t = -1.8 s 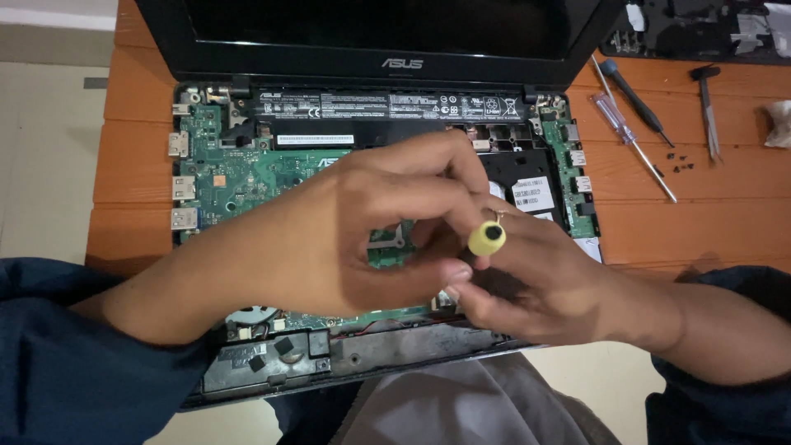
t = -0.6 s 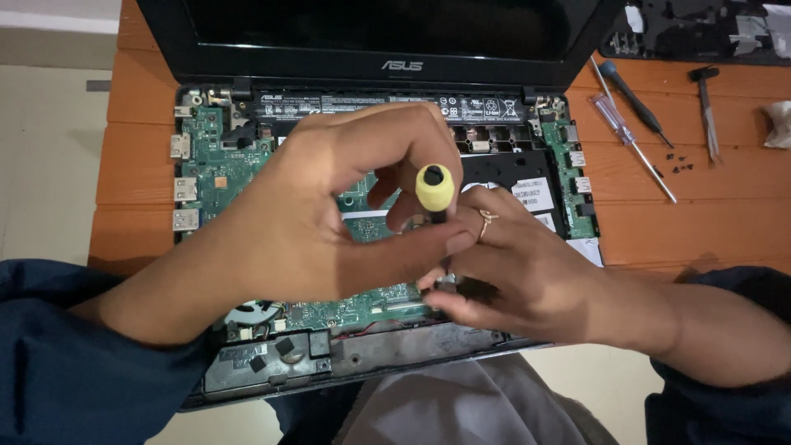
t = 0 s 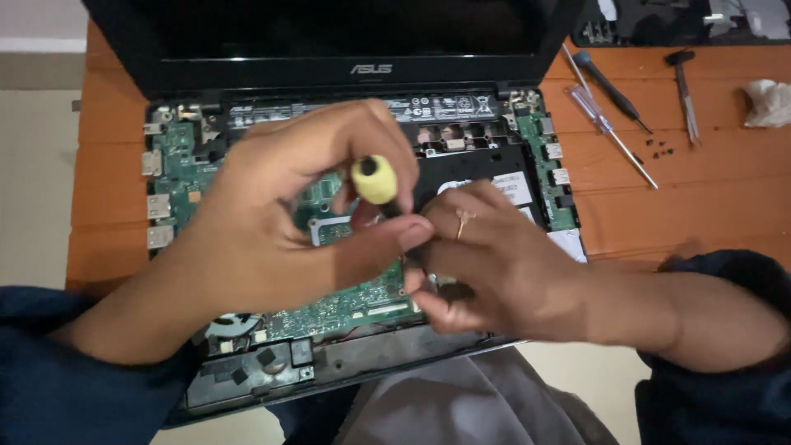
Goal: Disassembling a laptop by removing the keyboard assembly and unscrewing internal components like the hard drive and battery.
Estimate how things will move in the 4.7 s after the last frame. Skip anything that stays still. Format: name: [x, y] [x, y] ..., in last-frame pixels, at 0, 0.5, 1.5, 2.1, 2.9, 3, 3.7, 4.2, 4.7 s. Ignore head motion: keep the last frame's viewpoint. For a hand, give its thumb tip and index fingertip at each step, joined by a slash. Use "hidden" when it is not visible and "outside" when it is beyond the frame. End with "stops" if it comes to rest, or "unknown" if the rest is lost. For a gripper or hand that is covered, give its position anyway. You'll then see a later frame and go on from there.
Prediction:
yellow and black screwdriver: [391, 210] [384, 199] [405, 185] [349, 238] [297, 311] [292, 315] [275, 327] [251, 326] [269, 311]
left hand: [426, 227]/[405, 208] [416, 211]/[407, 202] [431, 210]/[430, 190] [360, 277]/[355, 227] [281, 304]/[315, 262] [278, 309]/[316, 272] [281, 340]/[302, 306] [282, 367]/[283, 297] [288, 364]/[317, 308]
right hand: [416, 283]/[417, 274] [640, 158]/[644, 154] [560, 137]/[561, 133] [351, 281]/[350, 264] [346, 330]/[374, 307] [354, 330]/[367, 312] [337, 329]/[322, 311] [339, 320]/[323, 313] [359, 310]/[343, 282]

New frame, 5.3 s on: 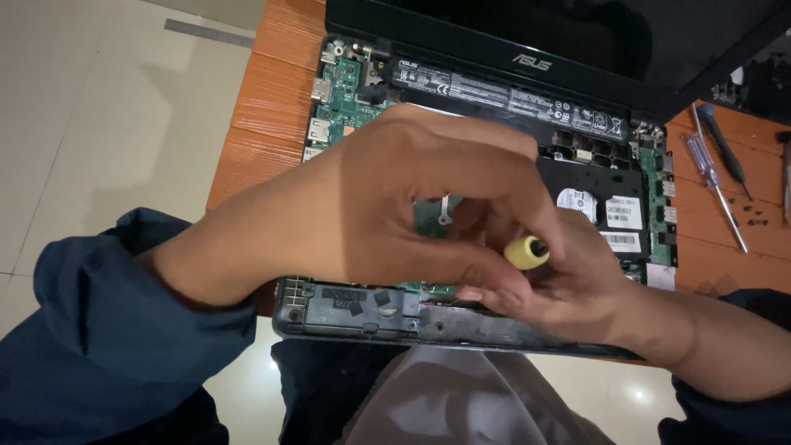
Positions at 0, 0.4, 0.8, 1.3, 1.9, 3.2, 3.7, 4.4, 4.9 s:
yellow and black screwdriver: [515, 256] [520, 248] [510, 235] [513, 235] [514, 234] [497, 188] [500, 141] [371, 100] [493, 105]
small black screw: hidden hidden hidden hidden hidden [420, 294] [650, 190] [756, 201] hidden
left hand: [524, 285]/[551, 251] [530, 273]/[573, 239] [523, 249]/[576, 229] [534, 259]/[577, 232] [525, 261]/[571, 232] [544, 192]/[561, 167] [525, 149]/[546, 107] [389, 47]/[385, 31] [512, 104]/[518, 47]
right hand: [475, 297]/[467, 245] [477, 286]/[479, 248] [495, 274]/[474, 258] [485, 279]/[470, 242] [483, 285]/[481, 217] [424, 293]/[429, 283] [656, 198]/[666, 189] [768, 206]/[769, 204] [701, 197]/[694, 171]

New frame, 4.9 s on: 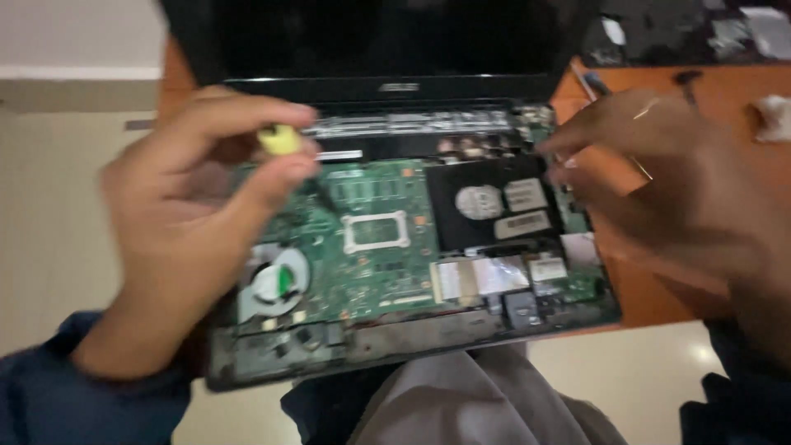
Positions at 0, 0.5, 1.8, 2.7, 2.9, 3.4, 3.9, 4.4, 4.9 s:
yellow and black screwdriver: [300, 167] [277, 204] [268, 216] [254, 215] [229, 217] [249, 222] [231, 214] [247, 196] [214, 193]
left hand: [315, 161]/[304, 115] [317, 221]/[302, 171] [246, 217]/[297, 174] [250, 221]/[305, 194] [224, 229]/[297, 205] [278, 231]/[280, 208] [291, 207]/[223, 196] [283, 198]/[296, 161] [211, 196]/[283, 156]
right hand: [562, 175]/[552, 153] [315, 260]/[310, 232] [324, 238]/[310, 207] [303, 244]/[290, 233] [295, 253]/[292, 235] [301, 249]/[299, 242] [288, 256]/[271, 240] [287, 256]/[258, 224] [287, 237]/[252, 195]

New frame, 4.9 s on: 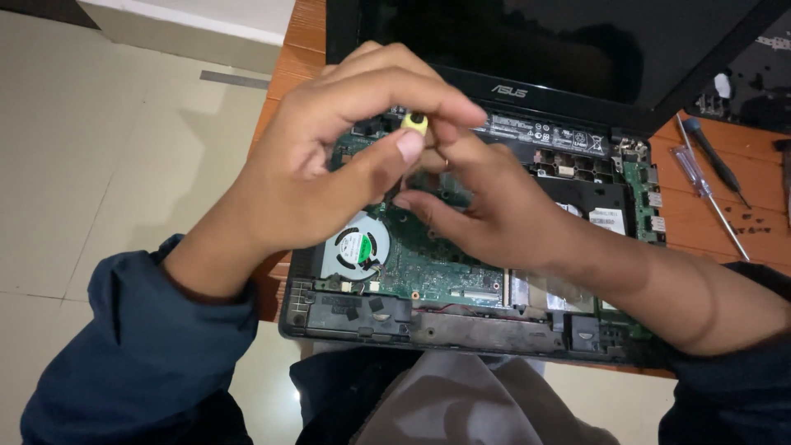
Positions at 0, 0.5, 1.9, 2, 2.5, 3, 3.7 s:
yellow and black screwdriver: [409, 136] [420, 154] [423, 139] [416, 138] [354, 95] stops
left hand: [421, 136]/[473, 118] [452, 183]/[476, 141] [441, 146]/[470, 119] [448, 144]/[458, 121] [375, 55]/[373, 33] [369, 47]/[371, 31] [374, 41]/[377, 22]
right hand: [401, 201]/[386, 153] [404, 194]/[397, 193] [411, 185]/[389, 169] [409, 190]/[385, 163] [381, 220]/[383, 208] [382, 216]/[385, 208] [384, 223]/[380, 212]

